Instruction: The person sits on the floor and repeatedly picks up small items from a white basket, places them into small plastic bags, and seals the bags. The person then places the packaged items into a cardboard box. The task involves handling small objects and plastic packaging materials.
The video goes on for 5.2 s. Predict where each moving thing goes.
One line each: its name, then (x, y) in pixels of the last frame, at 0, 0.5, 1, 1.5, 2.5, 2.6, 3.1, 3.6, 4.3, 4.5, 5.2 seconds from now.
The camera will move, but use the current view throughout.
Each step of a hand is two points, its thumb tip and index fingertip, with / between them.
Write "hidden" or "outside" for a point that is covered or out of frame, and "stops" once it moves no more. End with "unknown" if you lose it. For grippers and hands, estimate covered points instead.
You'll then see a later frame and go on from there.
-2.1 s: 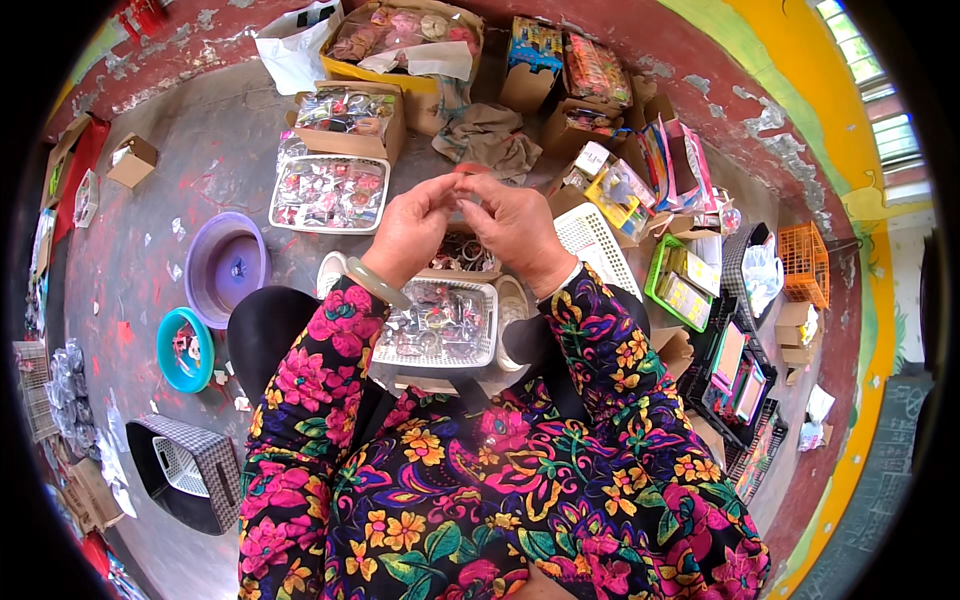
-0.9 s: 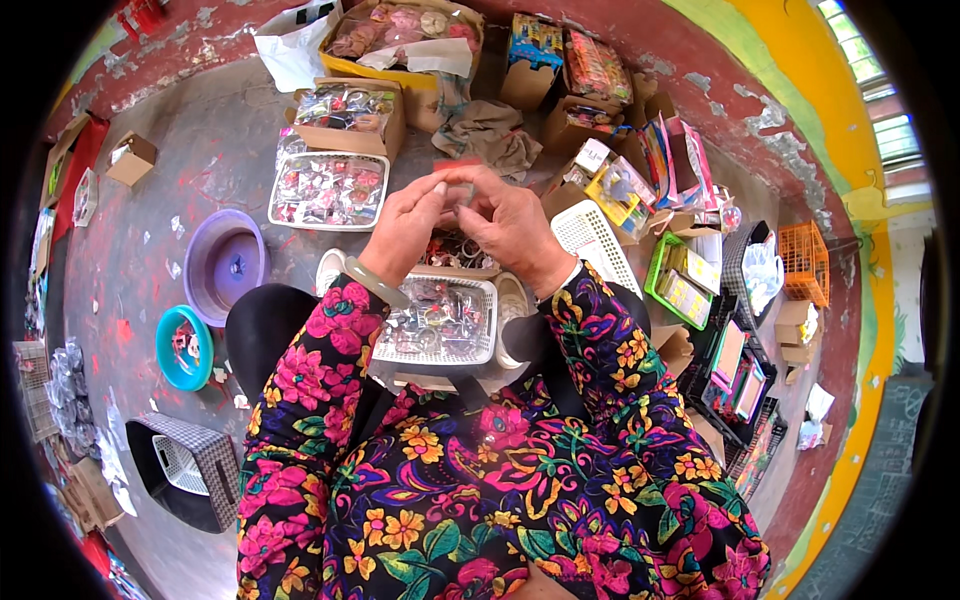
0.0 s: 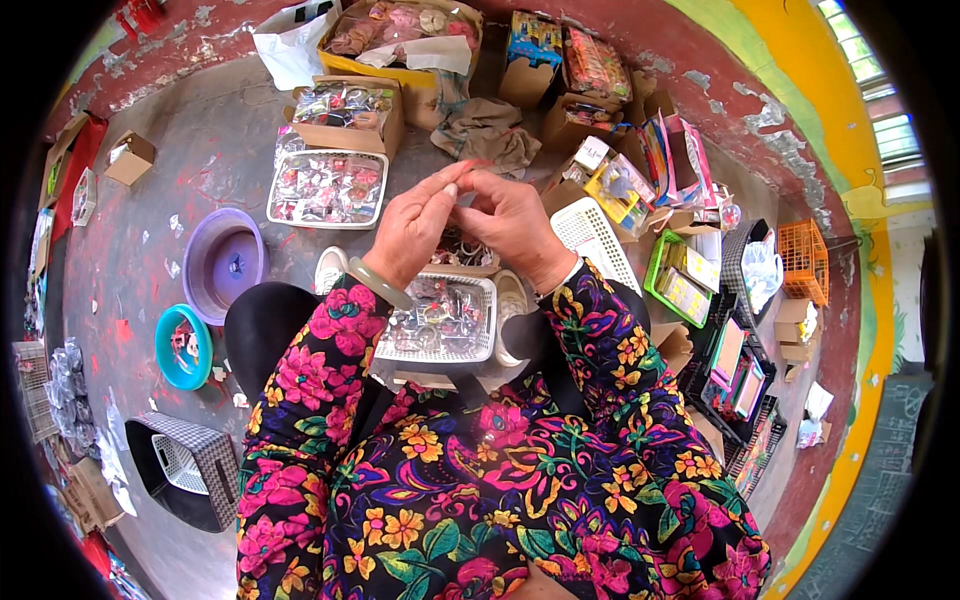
small clear plastic bag: (462, 195) (481, 188) (488, 174) (466, 183) (380, 180) (375, 184) (359, 220) (378, 208) (431, 212) (439, 217) (449, 224)
left hand: (449, 190)/(467, 170) (455, 198)/(473, 174) (462, 200)/(463, 165) (453, 190)/(455, 182) (360, 172)/(383, 165) (345, 181)/(371, 170) (332, 220)/(360, 202) (356, 205)/(383, 197) (426, 203)/(441, 206) (432, 204)/(447, 207) (454, 225)/(461, 212)
right hand: (456, 210)/(452, 192) (455, 225)/(452, 225) (479, 198)/(471, 217) (457, 212)/(467, 211) (472, 143)/(464, 142) (464, 190)/(462, 194) (431, 259)/(438, 266) (443, 244)/(449, 251) (495, 158)/(486, 164) (479, 166)/(474, 174) (473, 185)/(472, 181)

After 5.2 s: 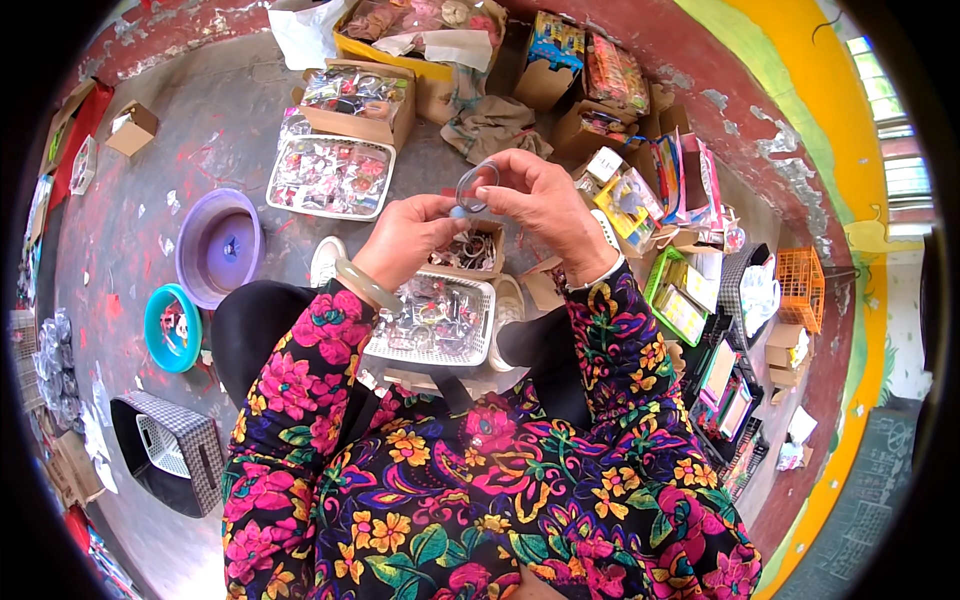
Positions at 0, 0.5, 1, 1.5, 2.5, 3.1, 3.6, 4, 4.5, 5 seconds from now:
small clear plastic bag: (454, 222) (462, 233) (466, 237) (476, 235) (464, 233) (452, 207) (452, 207) (463, 217) (458, 215) (454, 206)
gray hair tie with blue bead: (475, 189) (481, 201) (473, 206) (479, 220) (464, 232) (456, 195) (455, 202) (463, 216) (458, 218) (456, 210)
left hand: (460, 224)/(468, 211) (465, 225)/(474, 214) (464, 229)/(475, 218) (468, 229)/(484, 223) (445, 198)/(469, 203) (426, 181)/(456, 175) (432, 185)/(460, 180) (443, 189)/(470, 186) (445, 190)/(471, 185) (436, 187)/(462, 185)
right hand: (485, 185)/(484, 180) (503, 176)/(496, 172) (502, 189)/(491, 177) (496, 200)/(483, 181) (476, 216)/(470, 208) (487, 200)/(482, 186) (485, 205)/(483, 189) (479, 201)/(472, 185) (474, 211)/(464, 199) (474, 194)/(469, 184)

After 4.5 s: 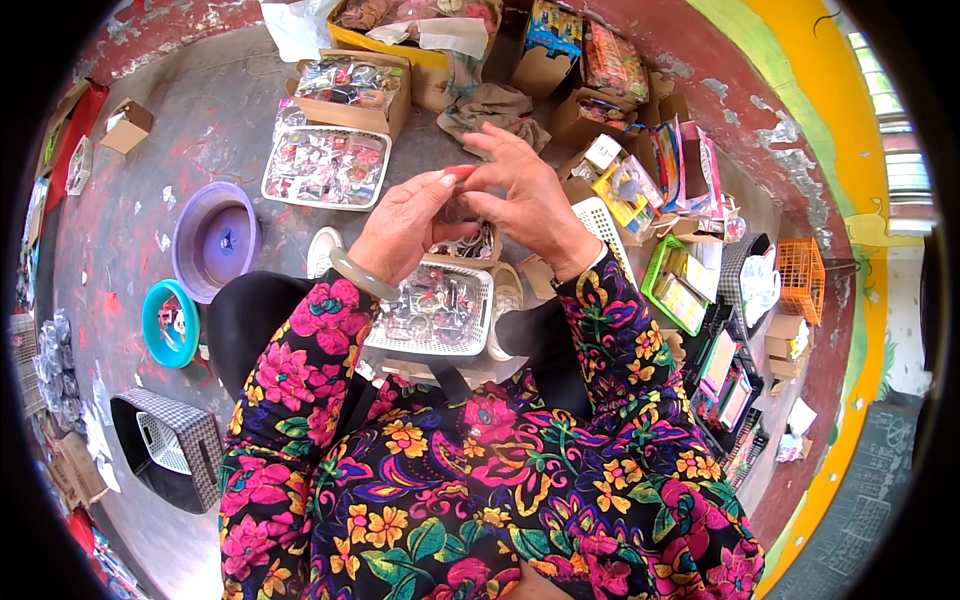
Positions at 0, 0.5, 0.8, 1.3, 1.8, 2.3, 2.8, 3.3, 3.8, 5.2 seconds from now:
small clear plastic bag: (458, 202) (454, 193) (444, 187) (445, 189) (445, 190) (447, 191) (454, 197) (455, 173) (456, 178) (451, 189)
gray hair tie with blue bead: (458, 206) (456, 197) (444, 193) (443, 195) (444, 196) (446, 197) (451, 189) (457, 181) (459, 183) (454, 195)
left hand: (445, 177)/(471, 172) (435, 174)/(462, 172) (423, 167)/(454, 163) (427, 171)/(457, 166) (427, 171)/(458, 167) (430, 171)/(461, 167) (445, 184)/(467, 172) (433, 167)/(455, 156) (433, 166)/(457, 158) (438, 174)/(454, 166)
right hand: (475, 198)/(464, 186) (474, 181)/(469, 170) (468, 189)/(463, 174) (468, 193)/(467, 179) (469, 192)/(463, 181) (466, 196)/(465, 184) (466, 195)/(464, 185) (469, 173)/(475, 173) (472, 167)/(473, 169) (468, 175)/(467, 176)

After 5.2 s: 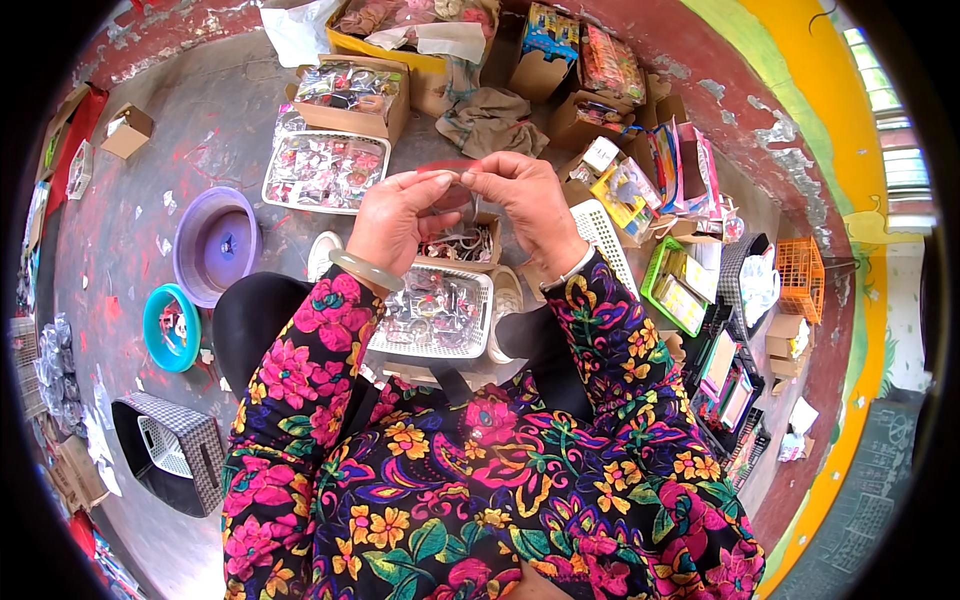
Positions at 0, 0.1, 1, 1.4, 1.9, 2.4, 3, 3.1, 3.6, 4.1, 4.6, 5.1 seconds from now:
small clear plastic bag: (451, 192) (452, 189) (456, 186) (454, 202) (455, 211) (457, 213) (460, 215) (460, 215) (464, 213) (468, 211) (467, 209) (469, 222)
gray hair tie with blue bead: (454, 198) (455, 196) (456, 187) (456, 208) hidden hidden hidden hidden hidden hidden hidden (469, 221)
left hand: (439, 177)/(455, 170) (440, 176)/(454, 168) (423, 167)/(443, 165) (431, 172)/(451, 170) (454, 197)/(465, 192) (458, 202)/(464, 198) (454, 204)/(460, 201) (454, 204)/(460, 201) (456, 206)/(462, 190) (459, 201)/(468, 193) (459, 199)/(469, 191) (458, 183)/(478, 179)
right hand: (469, 178)/(467, 179) (472, 174)/(469, 179) (477, 163)/(473, 174) (478, 167)/(474, 157) (466, 199)/(467, 191) (469, 198)/(471, 193) (469, 198)/(472, 196) (471, 199)/(473, 196) (469, 194)/(475, 194) (479, 199)/(479, 190) (483, 187)/(483, 186) (593, 175)/(586, 169)

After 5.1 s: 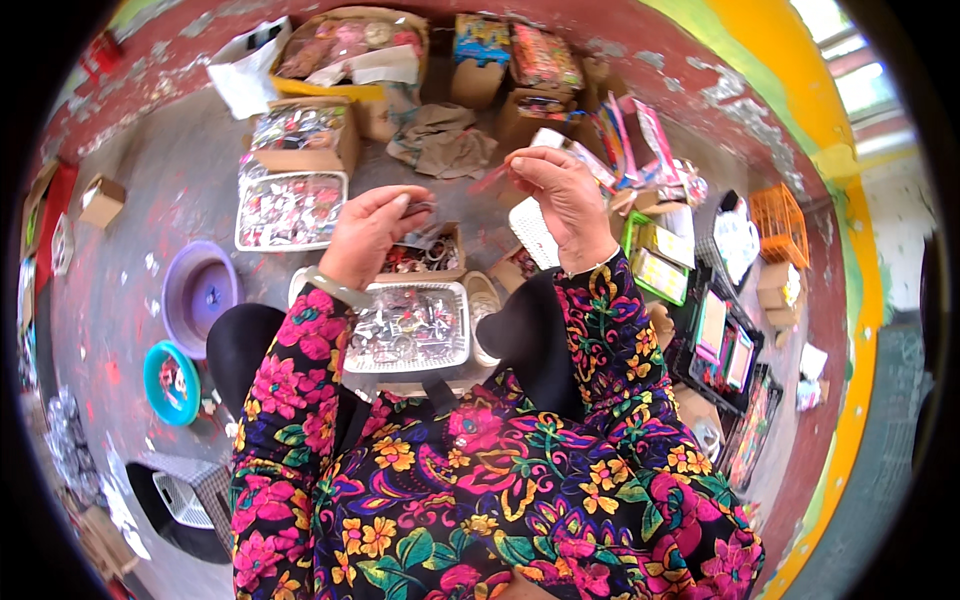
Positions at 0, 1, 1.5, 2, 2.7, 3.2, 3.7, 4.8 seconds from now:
gray hair tie with blue bead: (418, 231) (421, 236) (417, 235) (413, 233) (414, 231) (419, 231) (437, 226) (428, 219)
right hand: (524, 163)/(517, 159) (600, 390)/(596, 387) (599, 391)/(594, 394) (599, 409)/(593, 405) (620, 373)/(602, 374) (624, 374)/(611, 377) (605, 262)/(595, 247) (438, 193)/(430, 190)

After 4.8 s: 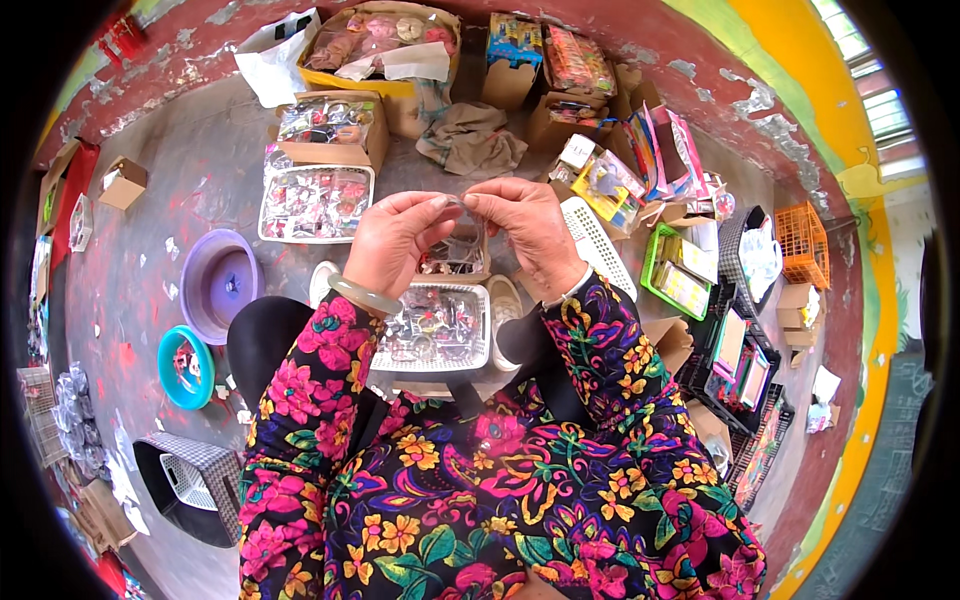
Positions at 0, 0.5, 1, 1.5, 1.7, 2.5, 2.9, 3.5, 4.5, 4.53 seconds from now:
small clear plastic bag: (462, 228) (458, 232) (459, 232) (458, 233) (459, 237) (463, 222) (477, 225) (474, 239) (438, 197) (435, 195)
gray hair tie with blue bead: (462, 228) (456, 232) (457, 229) (459, 237) (459, 240) (460, 218) (466, 217) (467, 233) (438, 199) (435, 195)
left hand: (432, 201)/(447, 195) (429, 203)/(445, 194) (423, 204)/(439, 194) (433, 194)/(444, 192) (435, 200)/(442, 200) (433, 195)/(450, 194) (425, 191)/(447, 191) (455, 211)/(459, 209) (400, 185)/(418, 185) (396, 183)/(414, 184)

